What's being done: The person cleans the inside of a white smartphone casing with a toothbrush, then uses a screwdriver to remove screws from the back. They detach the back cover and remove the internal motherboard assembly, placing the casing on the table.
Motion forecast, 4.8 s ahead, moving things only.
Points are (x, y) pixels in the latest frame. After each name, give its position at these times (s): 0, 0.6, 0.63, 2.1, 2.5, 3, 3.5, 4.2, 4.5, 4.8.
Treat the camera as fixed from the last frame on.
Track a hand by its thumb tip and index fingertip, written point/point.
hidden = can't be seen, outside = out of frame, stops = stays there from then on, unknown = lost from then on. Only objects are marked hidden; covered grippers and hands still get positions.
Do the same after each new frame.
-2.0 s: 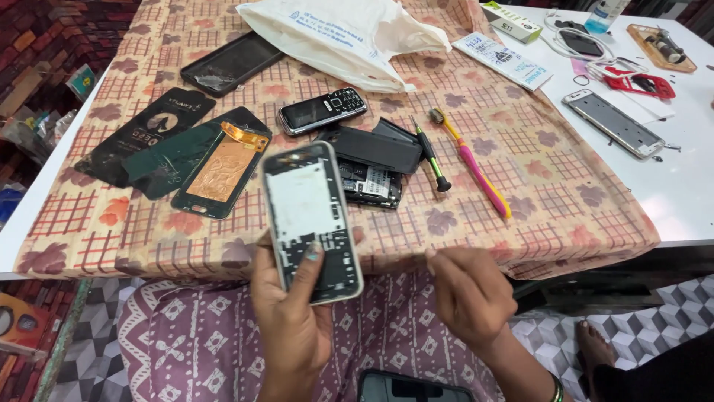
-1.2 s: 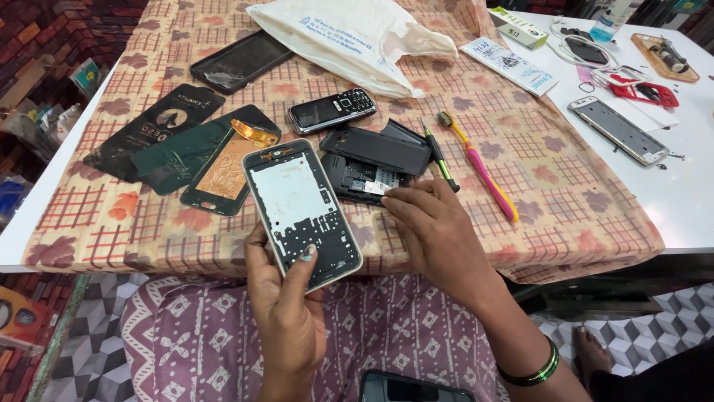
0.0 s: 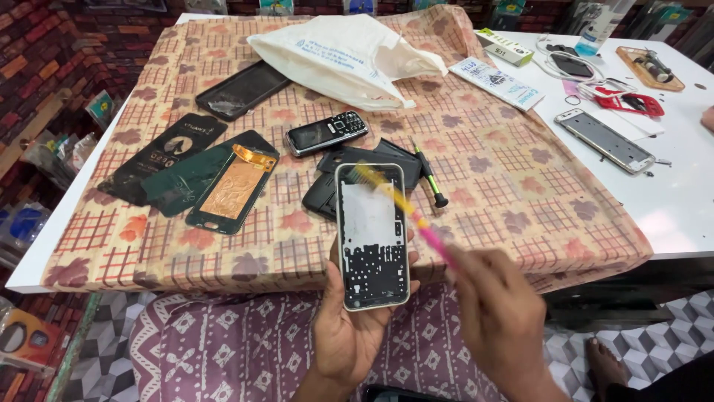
white smartphone casing: (373, 236) (412, 250) (413, 251) (386, 255) (391, 257) (392, 259) (391, 257) (381, 256) stops
yellow and pink toothbrush: (433, 238) (446, 282) (450, 282) (432, 271) (487, 272) (470, 280) (451, 269) (460, 284) (467, 291) (474, 299)
left hand: (327, 264)/(361, 226) (382, 279)/(407, 245) (383, 280)/(407, 245) (348, 279)/(381, 248) (349, 278)/(388, 240) (351, 282)/(396, 254) (346, 279)/(394, 257) (337, 273)/(383, 248) (335, 274)/(380, 248) (333, 272)/(377, 251)
right hand: (467, 269)/(460, 245) (468, 309)/(467, 290) (470, 307)/(471, 287) (457, 298)/(449, 281) (493, 289)/(508, 275) (474, 290)/(485, 269) (476, 293)/(461, 266) (499, 299)/(477, 266) (516, 306)/(484, 270) (517, 311)/(489, 281)

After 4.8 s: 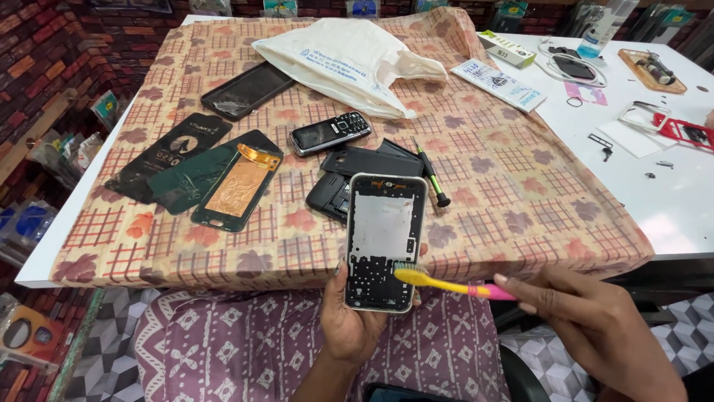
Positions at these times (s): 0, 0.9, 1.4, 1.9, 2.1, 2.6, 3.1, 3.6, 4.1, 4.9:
white smartphone casing: (385, 242) (371, 240) (366, 241) (378, 246) (378, 248) (383, 255) (437, 298) (443, 298) (388, 306) (375, 270)
yellow and pink toothbrush: (489, 291) (479, 307) (473, 305) (459, 313) (473, 311) (472, 306) (556, 288) (536, 257) (455, 269) (421, 282)
left hand: (338, 261)/(385, 239) (332, 266)/(384, 234) (326, 265)/(383, 227) (341, 270)/(394, 236) (344, 272)/(399, 239) (351, 277)/(402, 244) (394, 290)/(441, 303) (395, 379)/(422, 268) (402, 364)/(390, 251) (335, 280)/(392, 253)
right hand: (534, 305)/(504, 273) (528, 320)/(485, 288) (510, 313)/(475, 285) (503, 322)/(469, 292) (514, 320)/(480, 291) (513, 313)/(481, 290) (528, 281)/(545, 247) (502, 276)/(509, 257) (447, 295)/(443, 277) (456, 302)/(441, 266)

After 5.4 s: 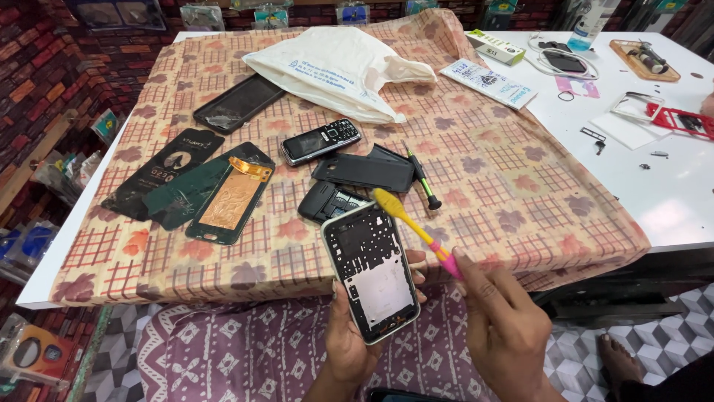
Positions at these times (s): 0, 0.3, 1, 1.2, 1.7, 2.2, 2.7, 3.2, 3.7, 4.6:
yellow and pink toothbrush: (446, 259) (445, 262) (430, 280) (442, 271) (477, 274) (433, 285) (440, 276) (446, 272) (434, 279) (413, 285)
right hand: (470, 290)/(460, 254) (467, 288)/(456, 255) (459, 293)/(447, 261) (467, 294)/(452, 258) (488, 291)/(490, 260) (461, 308)/(451, 270) (472, 301)/(456, 267) (474, 295)/(459, 264) (474, 301)/(451, 267) (447, 301)/(432, 271)

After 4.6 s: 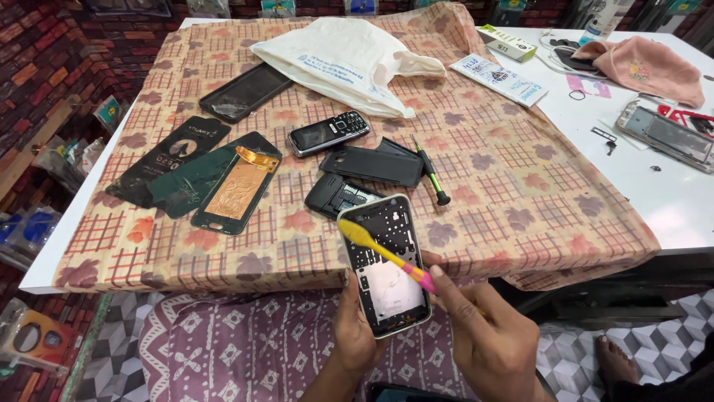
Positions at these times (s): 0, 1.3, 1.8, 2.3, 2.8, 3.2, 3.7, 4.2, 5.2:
white smartphone casing: (385, 266) (376, 265) (377, 266) (354, 263) (338, 260) (344, 260) (332, 260) (362, 257) (407, 267)
yellow and pink toothbrush: (419, 276) (456, 256) (466, 271) (456, 284) (474, 311) (448, 332) (518, 212) (467, 190) (467, 190)
left hand: (344, 270)/(390, 251) (337, 271)/(399, 253) (335, 269)/(397, 248) (309, 270)/(367, 237) (295, 268)/(353, 231) (298, 271)/(355, 232) (286, 271)/(343, 229) (329, 266)/(363, 246) (384, 281)/(386, 278)
right hand: (453, 294)/(440, 262) (474, 279)/(468, 252) (499, 309)/(481, 267) (491, 321)/(473, 283) (513, 331)/(486, 296) (492, 342)/(468, 313) (528, 238)/(534, 214) (448, 216)/(449, 202) (433, 269)/(425, 257)

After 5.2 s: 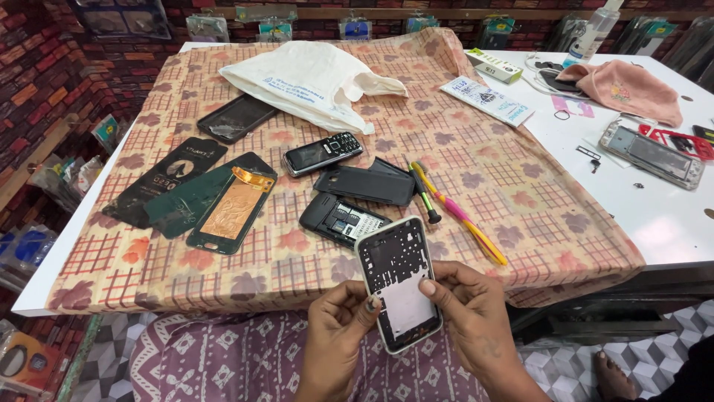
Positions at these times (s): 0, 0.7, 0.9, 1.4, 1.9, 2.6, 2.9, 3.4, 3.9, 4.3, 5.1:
white smartphone casing: (399, 284) (403, 291) (403, 291) (402, 291) (391, 283) (367, 276) (358, 260) (377, 260) (383, 259) (383, 266) (366, 293)
green and black screwdriver: (422, 190) (422, 190) (422, 190) (422, 190) (422, 190) (422, 190) (422, 190) (437, 172) (518, 232) hidden hidden
left hand: (378, 298)/(379, 295) (382, 299)/(395, 284) (380, 298)/(395, 283) (380, 299)/(396, 282) (379, 305)/(385, 281) (355, 294)/(358, 271) (352, 286)/(347, 262) (374, 289)/(367, 262) (372, 284)/(366, 259) (370, 285)/(366, 262) (317, 311)/(361, 245)
right hand: (426, 285)/(417, 274) (433, 283)/(419, 273) (432, 284)/(418, 275) (435, 285)/(418, 272) (398, 334)/(416, 270) (459, 263)/(471, 240) (450, 219)/(457, 211) (457, 197)/(463, 193) (589, 246)/(601, 234) (549, 264)/(531, 254) (410, 342)/(407, 321)

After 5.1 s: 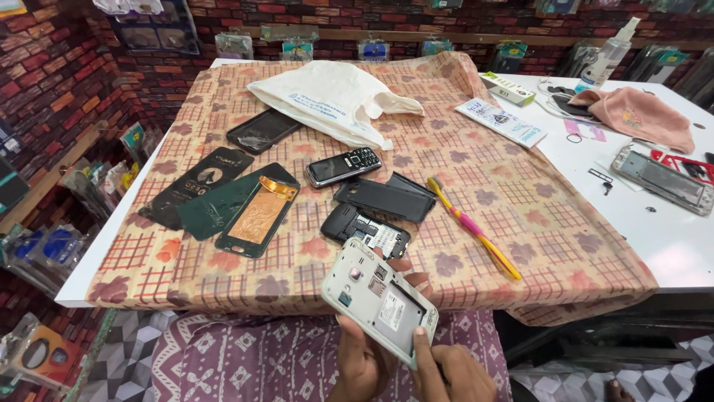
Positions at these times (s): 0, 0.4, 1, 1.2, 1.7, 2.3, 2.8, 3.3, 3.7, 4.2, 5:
white smartphone casing: (379, 301) (361, 296) (360, 297) (360, 296) (356, 296) (330, 276) (353, 228) (366, 224) (365, 225) (361, 229) (350, 224)
green and black screwdriver: hidden hidden (511, 324) (490, 324) (468, 300) (459, 339) (372, 384) (431, 349) (428, 357) (425, 350) (420, 367)
left hand: (335, 314)/(376, 255) (310, 287)/(370, 245) (317, 294)/(373, 249) (315, 295)/(374, 249) (309, 296)/(370, 248) (277, 284)/(333, 231) (298, 219)/(359, 184) (319, 214)/(368, 182) (315, 217)/(363, 183) (312, 221)/(360, 186) (300, 227)/(339, 184)
right hand: (420, 353)/(418, 331) (448, 348)/(453, 326) (587, 393)/(569, 374) (521, 373)/(542, 378) (483, 322)/(516, 333) (503, 327)/(514, 327) (580, 357)/(572, 355) (624, 349)/(620, 347) (546, 324)/(555, 317) (449, 278)/(420, 273) (425, 265)/(417, 260)

